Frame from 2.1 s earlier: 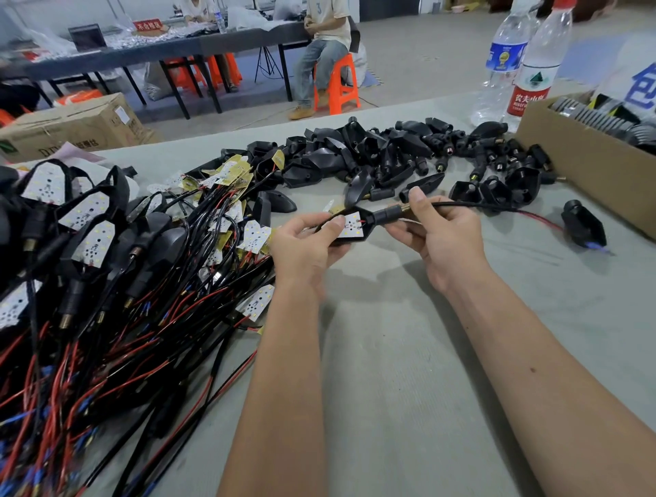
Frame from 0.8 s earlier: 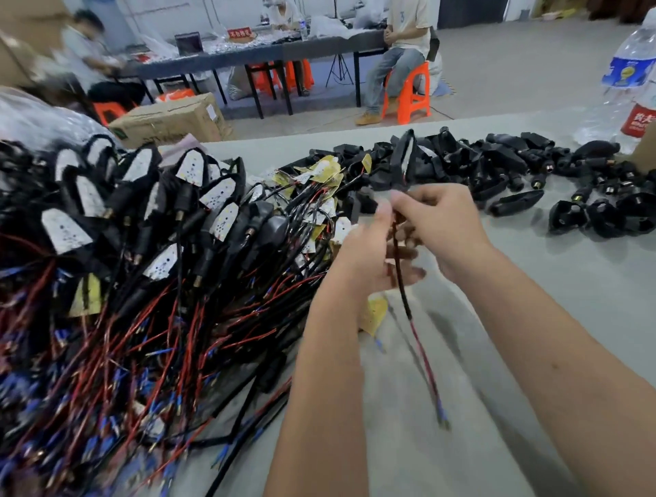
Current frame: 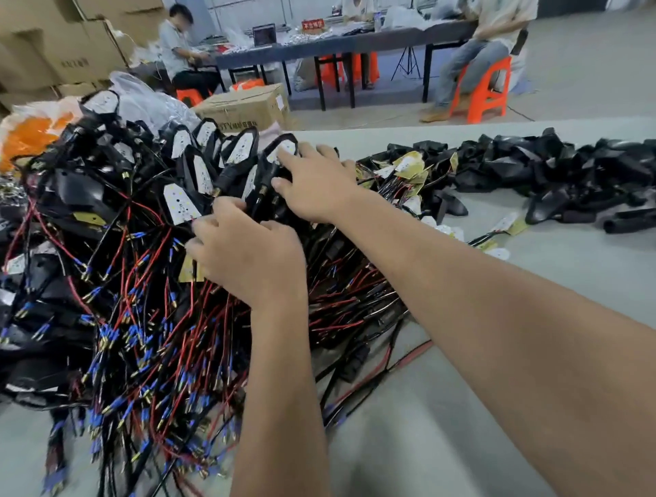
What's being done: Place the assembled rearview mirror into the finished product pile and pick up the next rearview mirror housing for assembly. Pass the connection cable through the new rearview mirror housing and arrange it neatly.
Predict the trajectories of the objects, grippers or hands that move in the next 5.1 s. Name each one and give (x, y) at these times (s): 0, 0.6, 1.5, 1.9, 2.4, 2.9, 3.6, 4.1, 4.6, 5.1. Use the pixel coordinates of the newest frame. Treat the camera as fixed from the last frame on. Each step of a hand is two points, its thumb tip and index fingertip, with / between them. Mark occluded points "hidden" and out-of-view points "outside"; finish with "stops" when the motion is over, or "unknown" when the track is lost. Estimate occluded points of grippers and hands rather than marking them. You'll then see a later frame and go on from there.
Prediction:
black plastic mirror housing: hidden (445, 204) (606, 235) (536, 208) (458, 215) (470, 217) (553, 241) (545, 229) (537, 217) (550, 223)
white and yellow LED board with cable: (474, 323) (474, 323) (474, 323) (474, 323) (474, 323) (540, 256) outside outside outside outside
left hand: (259, 226)/(237, 206) (426, 220)/(438, 208) (639, 253)/(589, 222) (552, 220)/(529, 204) (468, 235)/(460, 207) (502, 240)/(484, 222) (580, 269)/(556, 264) (569, 259)/(544, 250) (564, 247)/(539, 239) (572, 250)/(539, 231)
right hand: (276, 178)/(284, 158) (454, 221)/(450, 186) outside/(645, 196) (589, 222)/(570, 216) (504, 269)/(486, 271) (518, 273)/(540, 263) outside/(627, 234) (647, 228)/(613, 233) (633, 230)/(630, 228) (610, 239)/(617, 241)

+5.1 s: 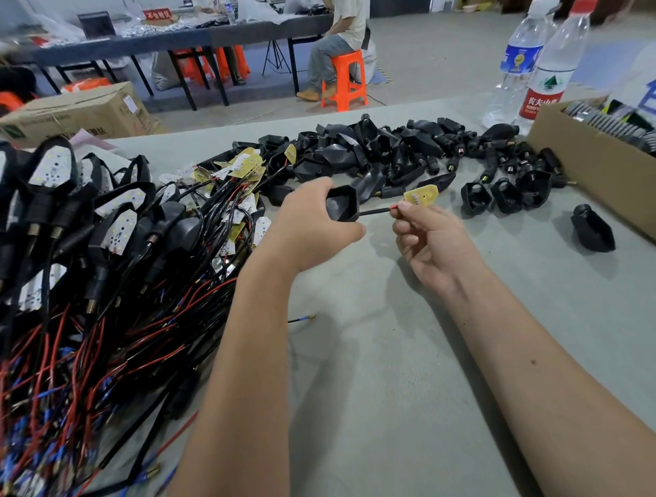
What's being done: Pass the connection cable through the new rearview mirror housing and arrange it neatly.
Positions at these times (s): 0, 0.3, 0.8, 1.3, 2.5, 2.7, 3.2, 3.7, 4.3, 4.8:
black plastic mirror housing: (341, 203) (345, 194) (377, 207) (353, 227) (350, 218) (353, 212) (309, 213) (333, 233) (361, 214) (364, 213)
white and yellow LED board with cable: (421, 196) (421, 198) (419, 198) (450, 197) (465, 189) (471, 184) (488, 184) stops
left hand: (361, 224)/(337, 212) (358, 210)/(339, 196) (384, 220)/(367, 204) (371, 253)/(356, 237) (382, 230)/(354, 229) (382, 216)/(363, 221) (301, 190)/(314, 206) (311, 212)/(308, 208) (351, 228)/(334, 227) (348, 234)/(332, 223)
right hand: (396, 208)/(399, 208) (394, 205)/(394, 205) (413, 192)/(411, 200) (451, 188)/(438, 196) (394, 204)/(385, 214) (383, 212)/(380, 220) (401, 204)/(407, 199) (395, 206)/(411, 203) (393, 220)/(408, 218) (390, 217)/(409, 214)

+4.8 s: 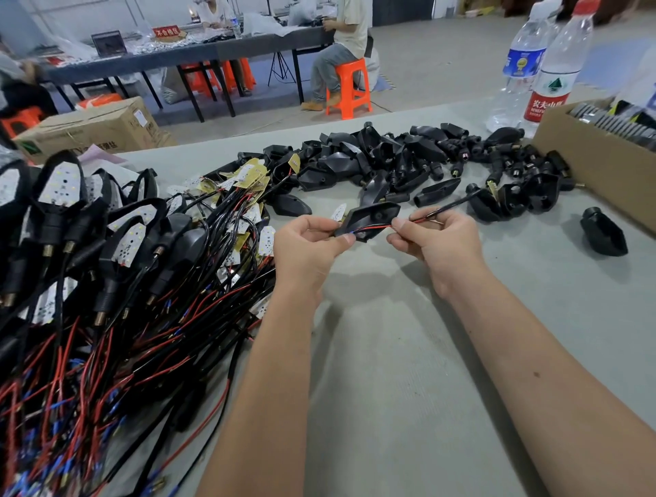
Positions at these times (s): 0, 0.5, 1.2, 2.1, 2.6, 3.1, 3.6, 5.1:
black plastic mirror housing: (368, 220) (386, 225) (398, 205) (438, 212) (416, 218) (433, 212) (432, 216) (415, 217)
white and yellow LED board with cable: (492, 189) (490, 195) (495, 205) (481, 208) (455, 210) (429, 207) (428, 209) (421, 215)
left hand: (353, 242)/(337, 231) (367, 238)/(357, 229) (351, 217)/(338, 220) (299, 278)/(309, 274) (371, 259)/(364, 250) (342, 280)/(347, 289) (338, 236)/(342, 250) (235, 174)/(254, 161)
right hand: (394, 223)/(413, 220) (383, 225)/(396, 222) (397, 208)/(402, 198) (444, 193)/(417, 205) (407, 204)/(392, 218) (452, 186)/(415, 204) (443, 204)/(434, 201) (431, 208)/(437, 208)

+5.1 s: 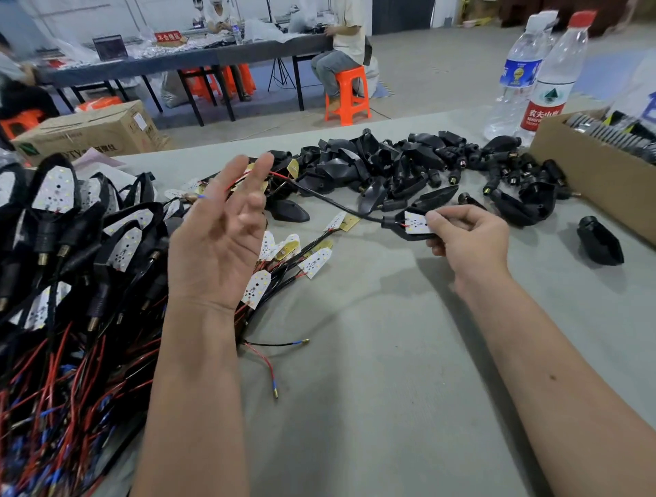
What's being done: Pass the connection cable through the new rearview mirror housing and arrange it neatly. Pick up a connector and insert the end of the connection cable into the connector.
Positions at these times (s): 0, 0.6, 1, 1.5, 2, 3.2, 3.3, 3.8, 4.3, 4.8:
black plastic mirror housing: (412, 224) (383, 267) (379, 281) (378, 277) (379, 262) (412, 323) (422, 326) (433, 335) (423, 364) (421, 364)
white and yellow LED board with cable: (418, 222) (386, 267) (386, 282) (383, 275) (382, 263) (431, 328) (443, 330) (455, 341) (451, 370) (449, 370)
black cylindrical connector with threaded tip: (394, 205) (394, 205) (394, 205) (394, 205) (394, 205) (390, 205) (390, 205) (380, 221) (367, 227) (363, 231)
left hand: (232, 181)/(252, 168) (191, 187)/(217, 181) (210, 182)/(237, 175) (172, 203)/(189, 188) (199, 202)/(218, 204) (251, 205)/(245, 214) (270, 209)/(265, 214) (312, 224)/(312, 226) (339, 238)/(339, 240) (340, 243)/(342, 238)
right hand: (428, 216)/(434, 216) (381, 265)/(399, 265) (374, 268)/(374, 266) (375, 276)/(386, 275) (377, 260)/(389, 261) (391, 215)/(394, 216) (394, 218)/(387, 200) (387, 202)/(384, 216) (381, 222)/(371, 223) (376, 224)/(369, 222)

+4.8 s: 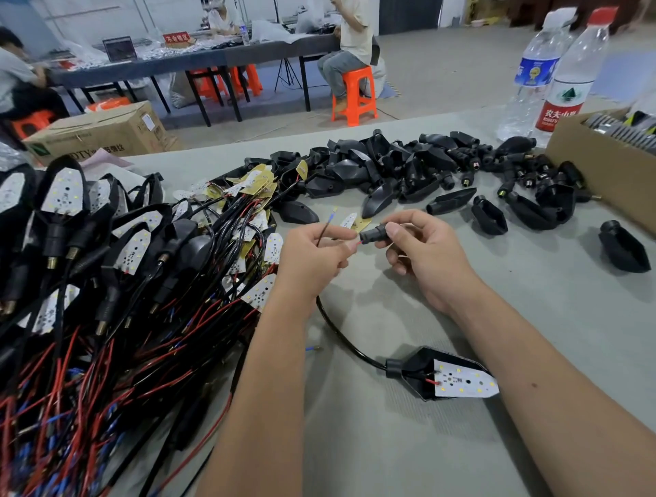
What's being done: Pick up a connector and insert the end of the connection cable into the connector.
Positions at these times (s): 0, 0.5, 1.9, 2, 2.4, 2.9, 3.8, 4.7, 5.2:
black plastic mirror housing: (435, 373) (438, 380) (463, 428) (469, 436) (475, 448) (465, 436) (463, 427) (457, 414) (467, 422)
white and yellow LED board with cable: (464, 380) (456, 398) (469, 448) (476, 454) (477, 465) (462, 443) (459, 429) (459, 418) (470, 432)
black cylindrical connector with threaded tip: (374, 235) (398, 219) (381, 242) (378, 247) (379, 245) (405, 229) (406, 224) (408, 220) (392, 230)
left hand: (351, 247)/(353, 242) (345, 232)/(337, 236) (364, 215)/(353, 204) (368, 222)/(362, 213) (359, 228)/(365, 241) (362, 256)/(373, 251) (373, 237)/(374, 245) (375, 241)/(377, 243) (369, 253)/(369, 254)
right hand: (388, 227)/(381, 226) (412, 216)/(407, 215) (393, 219)/(371, 226) (389, 221)/(369, 229) (389, 218)/(370, 228) (421, 213)/(402, 216) (424, 210)/(405, 215) (427, 203)/(410, 203) (407, 213)/(395, 219)

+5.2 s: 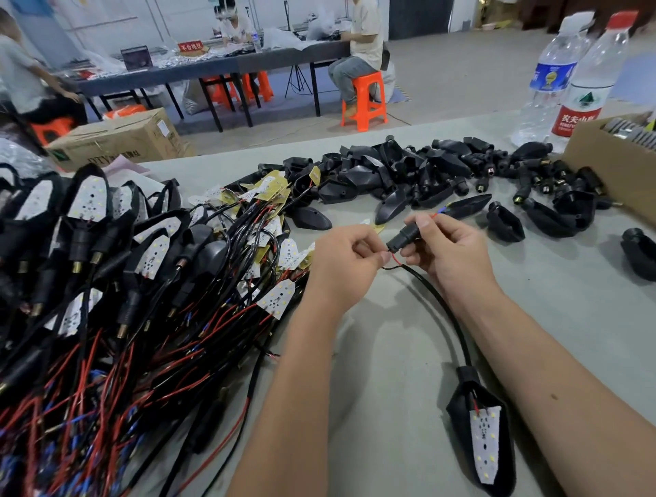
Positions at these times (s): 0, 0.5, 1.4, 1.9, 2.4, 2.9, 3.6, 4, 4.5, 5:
black plastic mirror housing: (482, 432) (476, 433) (486, 457) (392, 396) (380, 390) (378, 385) (373, 390) (375, 364) (351, 315) (352, 291)
white and yellow LED board with cable: (485, 443) (475, 434) (490, 481) (373, 403) (366, 398) (362, 390) (359, 392) (362, 349) (346, 303) (342, 289)
black cylindrical connector with threaded tip: (404, 237) (404, 229) (430, 250) (432, 236) (435, 239) (414, 237) (414, 241) (415, 258) (395, 242) (393, 241)
left hand: (380, 259)/(380, 260) (372, 251)/(376, 249) (424, 261)/(418, 264) (412, 259)/(415, 261) (405, 253)/(412, 265) (386, 244)/(389, 256) (402, 250)/(406, 251) (404, 276)/(395, 266) (384, 260)/(377, 256) (382, 264)/(367, 254)
right hand: (419, 219)/(407, 225) (420, 213)/(412, 220) (452, 205)/(435, 216) (481, 201)/(463, 212) (488, 208)/(469, 219) (452, 207)/(460, 215) (445, 213)/(448, 216) (484, 209)/(491, 213) (406, 223)/(402, 233) (410, 224)/(409, 228)

